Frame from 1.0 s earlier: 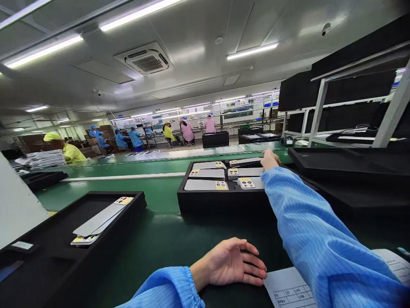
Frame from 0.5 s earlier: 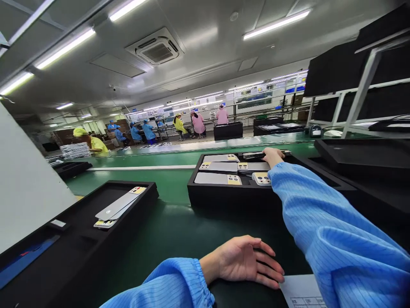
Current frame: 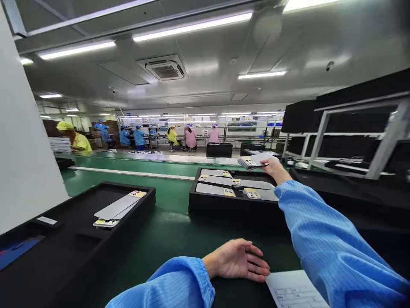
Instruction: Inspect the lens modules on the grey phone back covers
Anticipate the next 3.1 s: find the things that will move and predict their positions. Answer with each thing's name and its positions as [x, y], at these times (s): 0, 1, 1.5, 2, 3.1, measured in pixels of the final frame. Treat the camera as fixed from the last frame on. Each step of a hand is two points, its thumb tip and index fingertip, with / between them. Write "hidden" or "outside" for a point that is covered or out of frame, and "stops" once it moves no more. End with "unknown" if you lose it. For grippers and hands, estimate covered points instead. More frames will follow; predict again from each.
stack of grey phone back covers: hidden [248, 276] [273, 281] [279, 282] [269, 282]

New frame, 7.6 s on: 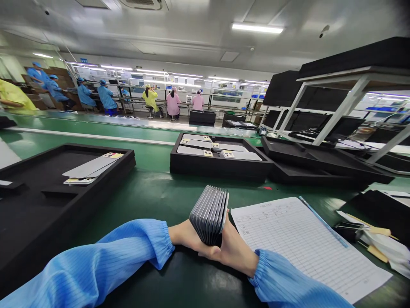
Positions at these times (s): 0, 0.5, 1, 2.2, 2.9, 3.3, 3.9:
stack of grey phone back covers: [209, 214] [204, 204] [221, 240] [226, 237] stops
left hand: [221, 259]/[230, 231] [220, 245]/[227, 209] [226, 257]/[236, 263] [233, 281]/[241, 282] [232, 267]/[243, 282] [231, 270]/[246, 281] [230, 278]/[246, 281]
right hand: [205, 250]/[207, 213] [207, 266]/[208, 206] [244, 195]/[224, 193] [240, 208]/[232, 192] [242, 207]/[234, 191] [241, 207]/[232, 193] [241, 209]/[232, 194]

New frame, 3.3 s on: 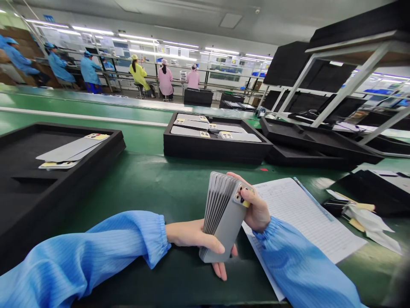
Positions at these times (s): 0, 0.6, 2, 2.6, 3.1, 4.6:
stack of grey phone back covers: [223, 216] [222, 217] [220, 215] [220, 216] [218, 214] [232, 199]
left hand: [228, 250]/[241, 257] [227, 257]/[241, 257] [201, 187]/[208, 201] [203, 189]/[205, 201] [203, 188]/[206, 196] [219, 218]/[222, 196]
right hand: [239, 190]/[230, 175] [239, 191]/[229, 176] [226, 196]/[217, 189] [225, 197]/[216, 192] [222, 196]/[215, 190] [217, 218]/[223, 199]

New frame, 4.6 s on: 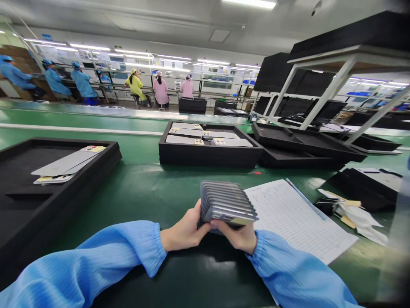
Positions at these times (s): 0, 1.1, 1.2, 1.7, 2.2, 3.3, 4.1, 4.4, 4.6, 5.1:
stack of grey phone back covers: [226, 204] [222, 224] [222, 225] [219, 227] [217, 225] [215, 222] [216, 223] [216, 222] [216, 222] [216, 226]
left hand: [214, 223]/[217, 202] [216, 231]/[227, 222] [216, 230]/[228, 220] [210, 208]/[223, 207] [206, 202]/[224, 209] [204, 199]/[209, 199] [208, 207]/[213, 203] stops
right hand: [212, 224]/[217, 204] [231, 215]/[207, 198] [225, 219]/[208, 200] [219, 222]/[211, 195] [218, 222]/[211, 192] [226, 196]/[215, 194] [231, 197]/[229, 186] [230, 201]/[230, 186] [230, 202]/[231, 186] [241, 185]/[237, 196]

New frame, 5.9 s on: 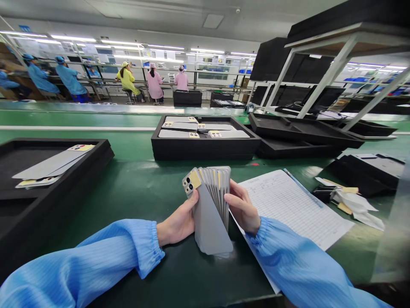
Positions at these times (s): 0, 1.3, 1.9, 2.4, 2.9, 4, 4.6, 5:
stack of grey phone back covers: [211, 210] [211, 209] [207, 217] [216, 219] [217, 208] [199, 233] [194, 247] [198, 251]
single grey phone back cover: hidden hidden hidden hidden hidden [200, 234] [196, 247] [200, 253]
left hand: [197, 190]/[212, 194] [198, 190]/[209, 193] [208, 200]/[209, 196] unknown
right hand: [224, 194]/[215, 179] [222, 192]/[216, 184] [208, 205]/[204, 186] [213, 228]/[213, 205] [206, 231]/[206, 207] [208, 206]/[208, 191] [199, 230]/[197, 199] [199, 221]/[193, 203]

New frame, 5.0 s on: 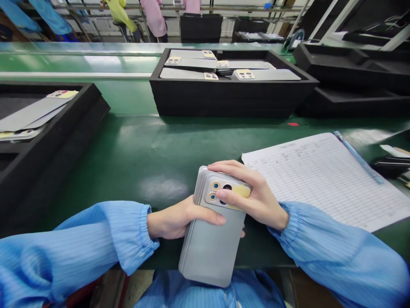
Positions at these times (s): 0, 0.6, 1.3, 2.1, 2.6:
stack of grey phone back covers: [213, 227] [216, 227] [214, 214] [205, 209] [208, 211]
single grey phone back cover: [216, 228] [218, 229] [216, 217] [229, 206] [257, 180]
left hand: [226, 223]/[244, 208] [229, 224]/[246, 213] [222, 204]/[235, 191] [208, 189]/[222, 184] [206, 201]/[229, 196]
right hand: [216, 193]/[209, 171] [231, 175]/[208, 173] [220, 189]/[216, 158] [231, 171]/[231, 157] [263, 146]/[250, 143]

